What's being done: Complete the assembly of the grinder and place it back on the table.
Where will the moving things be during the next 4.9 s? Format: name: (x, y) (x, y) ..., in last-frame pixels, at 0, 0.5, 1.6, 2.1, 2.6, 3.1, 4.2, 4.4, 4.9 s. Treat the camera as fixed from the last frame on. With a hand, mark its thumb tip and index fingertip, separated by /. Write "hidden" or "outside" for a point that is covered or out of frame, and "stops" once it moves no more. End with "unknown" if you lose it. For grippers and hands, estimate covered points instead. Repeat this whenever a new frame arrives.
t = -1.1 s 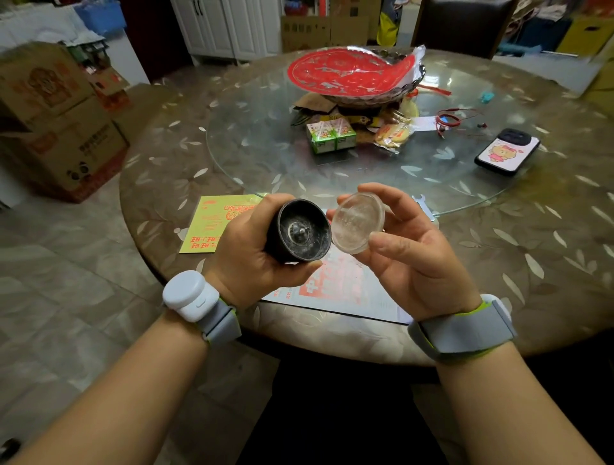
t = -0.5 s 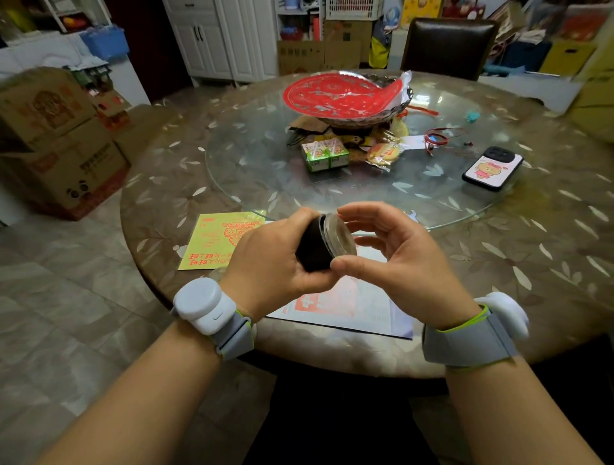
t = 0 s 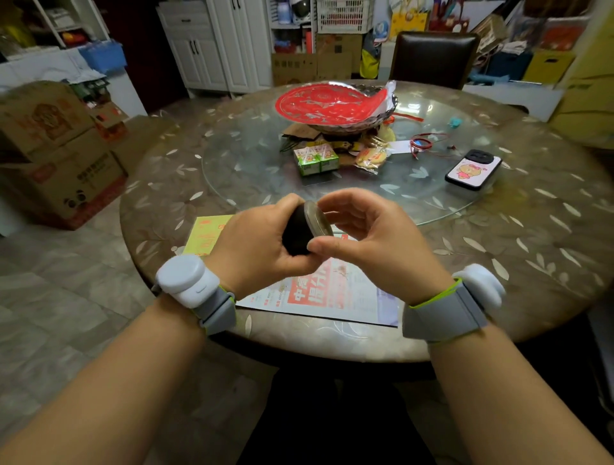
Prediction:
pepper grinder with black top and glass body: (297, 231) (275, 221) (226, 231) (233, 231) (237, 230) (251, 223) (282, 165) (287, 146) (280, 141)
clear round plastic grinder lid: (318, 221) (293, 205) (228, 204) (237, 205) (242, 207) (259, 199) (276, 107) (281, 98) (272, 103)
left hand: (325, 248)/(304, 217) (311, 234)/(289, 210) (241, 212)/(234, 202) (243, 206)/(238, 203) (247, 210)/(234, 195) (272, 201)/(264, 202) (299, 132)/(282, 110) (299, 117)/(282, 101) (290, 118)/(269, 102)
right hand: (310, 247)/(320, 206) (286, 234)/(305, 185) (286, 305)/(283, 287) (285, 302)/(287, 287) (281, 291)/(282, 267) (303, 267)/(306, 270) (307, 219)/(316, 186) (300, 191)/(309, 167) (286, 163)/(293, 147)

